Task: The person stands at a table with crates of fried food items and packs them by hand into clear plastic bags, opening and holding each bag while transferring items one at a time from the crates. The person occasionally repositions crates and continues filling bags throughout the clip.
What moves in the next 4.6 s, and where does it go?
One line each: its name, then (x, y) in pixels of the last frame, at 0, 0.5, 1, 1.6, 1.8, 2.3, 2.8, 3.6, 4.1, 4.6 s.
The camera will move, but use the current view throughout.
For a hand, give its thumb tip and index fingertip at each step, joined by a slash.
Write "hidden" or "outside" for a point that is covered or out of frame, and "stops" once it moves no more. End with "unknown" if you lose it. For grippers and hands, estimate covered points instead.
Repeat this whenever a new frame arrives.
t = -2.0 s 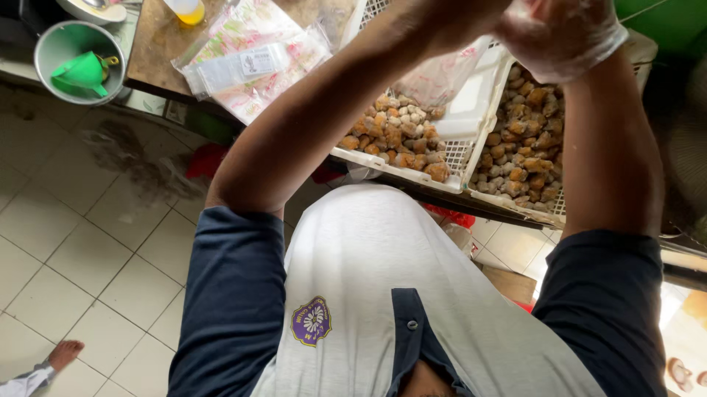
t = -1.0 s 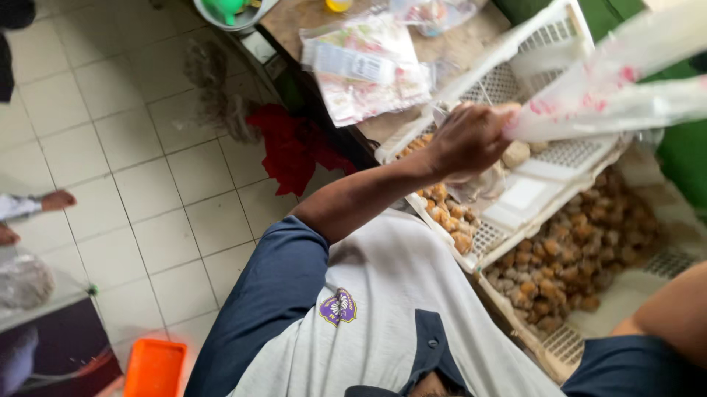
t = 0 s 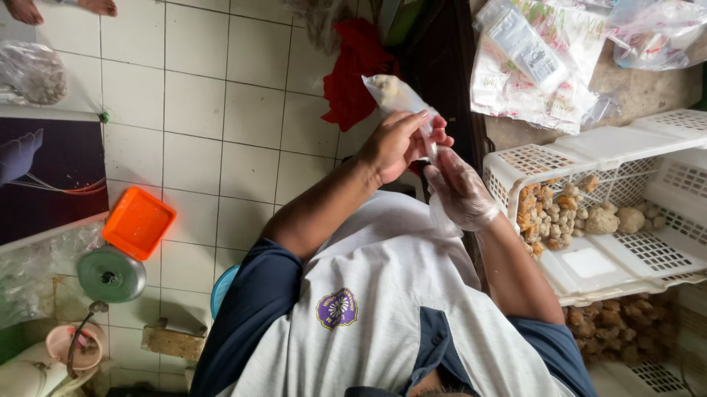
filled clear plastic bag: (393, 97) (431, 155) (408, 83) (369, 121) (367, 123) (396, 132) (386, 140) (329, 47) hidden hidden
left hand: (421, 109)/(439, 127) (417, 125)/(404, 120) (392, 100)/(400, 107) (396, 138)/(409, 130) (391, 149)/(397, 142) (408, 175)/(403, 179) (350, 142)/(356, 142) (308, 47)/(315, 54) (347, 171)/(339, 175) (394, 81)/(392, 75)
right hand: (429, 170)/(424, 166) (458, 90)/(459, 93) (414, 118)/(412, 113) (399, 130)/(401, 119) (389, 145)/(389, 130) (387, 170)/(397, 164) (370, 150)/(378, 151) (397, 206)/(403, 195) (411, 183)/(419, 162) (522, 272)/(528, 272)

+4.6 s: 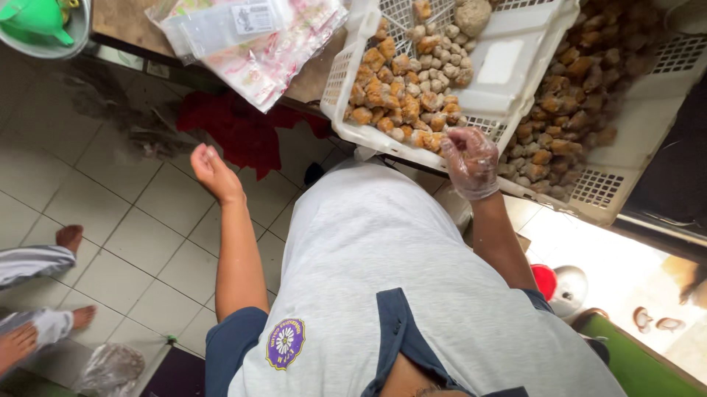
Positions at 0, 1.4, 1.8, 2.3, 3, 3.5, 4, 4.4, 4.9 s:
clear plastic bag with pink print: hidden hidden hidden hidden hidden hidden (280, 31) (298, 14) (343, 106)
left hand: (206, 144)/(202, 140) (361, 56)/(350, 43) (365, 55)/(357, 56) (363, 52)/(355, 49) (299, 72)/(300, 68) (288, 55)/(289, 36) (268, 26)/(268, 33) (274, 9)/(275, 19) (422, 159)/(417, 154)
right hand: (445, 138)/(447, 133) (440, 155)/(429, 105) (420, 151)/(422, 122) (392, 102)/(394, 88) (426, 115)/(432, 81) (472, 129)/(482, 116) (472, 132)/(482, 121) (467, 137)/(478, 129) (421, 128)/(400, 117)

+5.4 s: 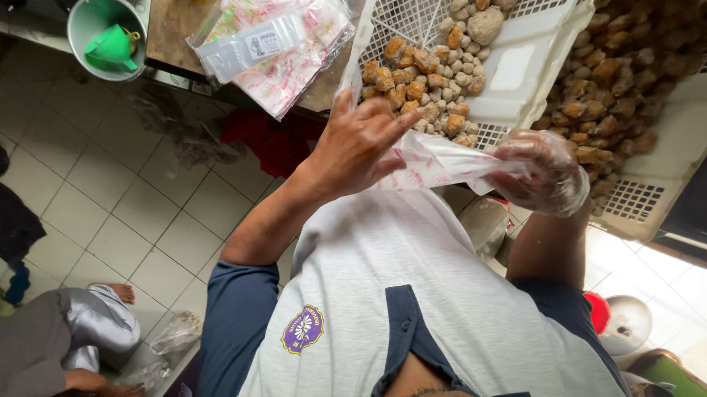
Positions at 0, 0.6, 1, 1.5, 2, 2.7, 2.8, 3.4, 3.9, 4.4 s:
clear plastic bag with pink print: (440, 163) (458, 136) (381, 128) (300, 140) (337, 138) (417, 110) (410, 90) (405, 76) (415, 75) (407, 84)
left hand: (399, 161)/(411, 108) (375, 191)/(387, 129) (313, 161)/(325, 170) (242, 178)/(236, 185) (277, 180)/(272, 165) (426, 90)/(430, 99) (441, 88)/(446, 90) (431, 87)/(434, 99) (429, 95)/(426, 97) (433, 99)/(421, 118)
right hand: (488, 174)/(500, 153) (600, 118)/(585, 114) (478, 110)/(472, 111) (371, 100)/(364, 92) (434, 115)/(425, 107) (470, 80)/(498, 53) (442, 112)/(451, 80) (425, 109)/(423, 91) (431, 106)/(436, 88) (432, 108)/(432, 104)

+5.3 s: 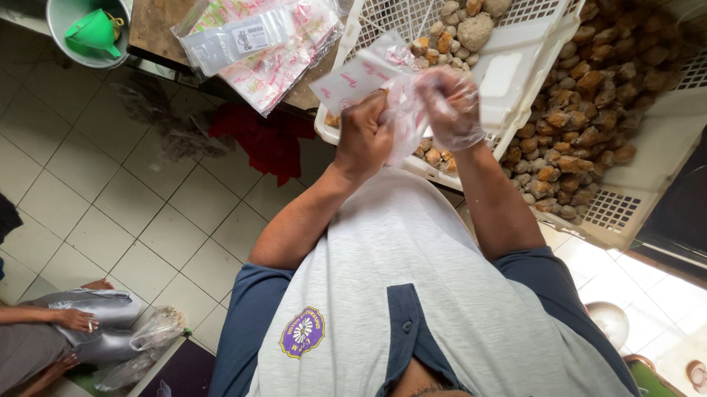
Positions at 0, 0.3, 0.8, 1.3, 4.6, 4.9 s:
clear plastic bag with pink print: (392, 94) (427, 58) (449, 50) (414, 57) (410, 43) (398, 75)
left hand: (381, 114)/(370, 126) (376, 122)/(357, 100) (410, 62)/(424, 49) (392, 36)/(394, 31) (395, 67)/(404, 61) (395, 55)/(398, 54)
right hand: (435, 72)/(440, 69) (525, 16)/(532, 4) (513, 11)/outside (464, 39)/(485, 38) outside (444, 138)/(439, 124)

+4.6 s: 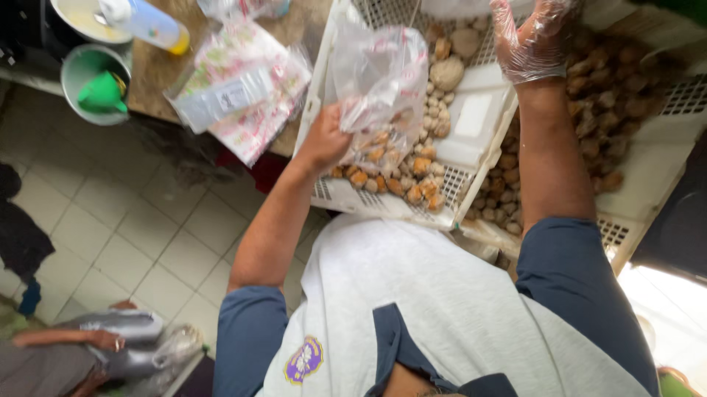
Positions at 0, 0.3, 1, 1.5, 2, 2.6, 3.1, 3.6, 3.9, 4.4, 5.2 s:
clear plastic bag with pink print: (379, 94) (372, 122) (392, 126) (398, 83) (389, 88) (402, 85) (393, 90) (409, 92) (408, 93) (398, 90) (388, 85)
left hand: (366, 117)/(376, 110) (366, 105)/(371, 103) (369, 107)/(378, 107) (371, 58)/(372, 82) (376, 52)/(381, 62) (368, 42)/(377, 44) (373, 45)/(373, 80) (375, 52)/(375, 81) (380, 56)/(379, 84) (380, 66)/(380, 81) (361, 34)/(379, 60)
right hand: (484, 24)/(492, 12) (428, 171)/(423, 158) unknown

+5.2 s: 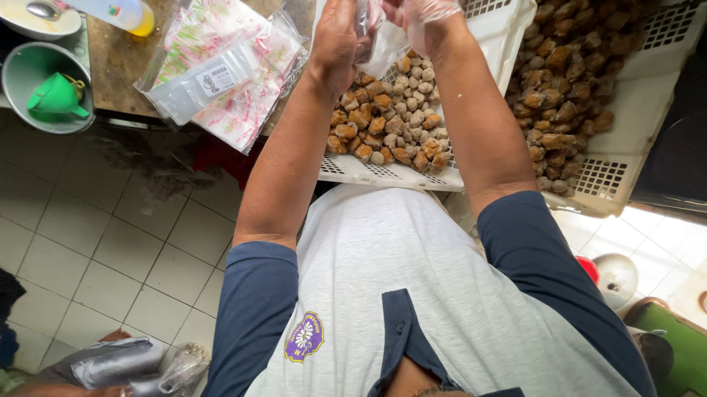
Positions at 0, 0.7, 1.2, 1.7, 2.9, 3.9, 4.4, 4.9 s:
clear plastic bag with pink print: (382, 42) (387, 47) (385, 45) (376, 42) (398, 30) (395, 33) (395, 28) (382, 24)
left hand: outside/(371, 15) (361, 6)/(363, 27) outside/(357, 27) outside outside/(363, 21) outside/(365, 2) outside outside

